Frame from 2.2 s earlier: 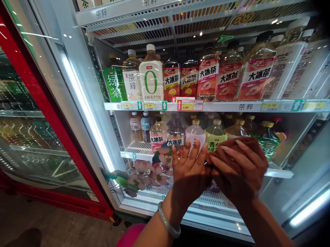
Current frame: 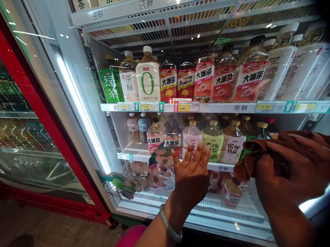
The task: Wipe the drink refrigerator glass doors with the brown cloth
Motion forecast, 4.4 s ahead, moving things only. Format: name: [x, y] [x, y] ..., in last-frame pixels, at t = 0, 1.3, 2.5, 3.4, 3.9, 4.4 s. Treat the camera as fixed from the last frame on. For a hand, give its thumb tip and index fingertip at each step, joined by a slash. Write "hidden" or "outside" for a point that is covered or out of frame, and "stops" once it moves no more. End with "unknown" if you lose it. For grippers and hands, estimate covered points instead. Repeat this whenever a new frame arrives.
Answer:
brown cloth: [276, 156] [263, 157] [271, 161] [258, 165] [249, 170] [248, 168]
left hand: [203, 167]/[209, 148] [209, 166]/[213, 146] [219, 162]/[218, 144] stops
right hand: [260, 152]/[268, 143] [244, 158]/[248, 153] [248, 163]/[253, 157] [239, 169]/[241, 164] [227, 174]/[228, 171] [227, 173]/[227, 170]

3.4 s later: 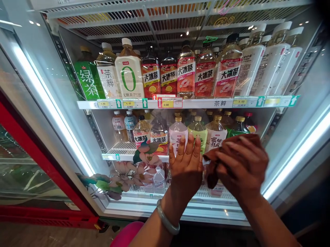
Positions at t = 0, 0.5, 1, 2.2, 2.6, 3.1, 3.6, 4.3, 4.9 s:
brown cloth: [232, 155] [225, 160] [224, 159] [227, 149] [246, 149] [263, 148] [269, 151] [257, 151] [280, 129]
left hand: [198, 155]/[199, 139] [198, 156]/[199, 139] [199, 156]/[199, 139] [200, 157]/[201, 138] [208, 160]/[208, 142] [213, 163]/[221, 147] [212, 162]/[219, 148] [215, 158]/[226, 144] [238, 127]/[250, 101]
right hand: [217, 161]/[218, 156] [207, 166]/[207, 163] [207, 165]/[206, 162] [212, 158]/[209, 153] [235, 158]/[229, 150] [256, 155]/[253, 148] [255, 153]/[256, 144] [243, 156]/[242, 147] [267, 128]/[263, 118]

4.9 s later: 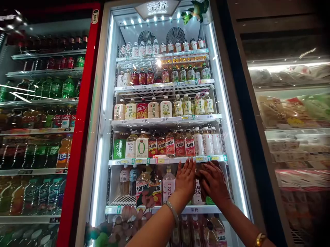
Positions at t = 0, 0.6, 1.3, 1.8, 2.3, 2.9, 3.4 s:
brown cloth: [208, 175] [208, 165] [223, 160] [219, 124] [214, 95] [205, 78] [198, 77]
left hand: [195, 174]/[196, 161] [199, 167]/[199, 154] [213, 158]/[212, 145] unknown
right hand: [204, 175]/[201, 169] [203, 165]/[200, 159] [217, 160]/[217, 152] unknown

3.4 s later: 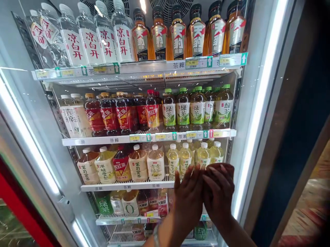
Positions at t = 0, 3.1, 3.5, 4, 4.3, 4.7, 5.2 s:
brown cloth: [218, 178] hidden [102, 182] [93, 167] [48, 155] [65, 178] [63, 176]
left hand: [201, 185]/[203, 168] [100, 180]/[93, 162] [85, 180]/[80, 163] [70, 170]/[64, 160] [49, 173]/[31, 160] [50, 175]/[33, 162] [58, 177]/[47, 163]

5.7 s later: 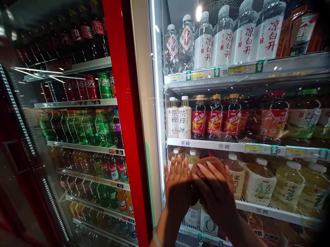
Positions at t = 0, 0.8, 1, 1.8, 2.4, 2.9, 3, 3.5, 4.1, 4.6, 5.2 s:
brown cloth: [207, 175] [230, 140] [209, 144] [233, 120] [250, 136] [266, 136] [249, 134] [250, 136] [243, 121] [251, 128] [311, 109]
left hand: [186, 177]/[186, 160] [180, 157]/[180, 141] [180, 146]/[179, 127] [185, 138]/[186, 119] [207, 130]/[212, 105] [213, 132]/[217, 109] [213, 132]/[216, 109] [213, 131]/[213, 108] [213, 132]/[213, 109] [215, 130]/[215, 107] [265, 130]/[277, 98]
right hand: [201, 182]/[196, 175] [213, 148]/[217, 137] [201, 152]/[196, 143] [218, 131]/[221, 116] [232, 141]/[242, 127] [244, 141]/[261, 125] [235, 141]/[243, 125] [234, 142]/[243, 126] [231, 133]/[237, 115] [241, 137]/[248, 118] [289, 124]/[314, 99]

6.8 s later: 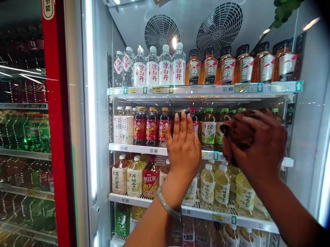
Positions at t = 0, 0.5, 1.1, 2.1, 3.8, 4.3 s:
brown cloth: [245, 130] [236, 131] [234, 132] [293, 127] [313, 122] hidden
left hand: [194, 136]/[190, 114] [196, 136]/[191, 115] [200, 137]/[198, 116] [257, 123]/[263, 98] [275, 124]/[275, 103] unknown
right hand: [223, 134]/[241, 114] [220, 134]/[233, 116] [222, 134]/[231, 117] [271, 130]/[296, 110] [313, 124]/outside unknown

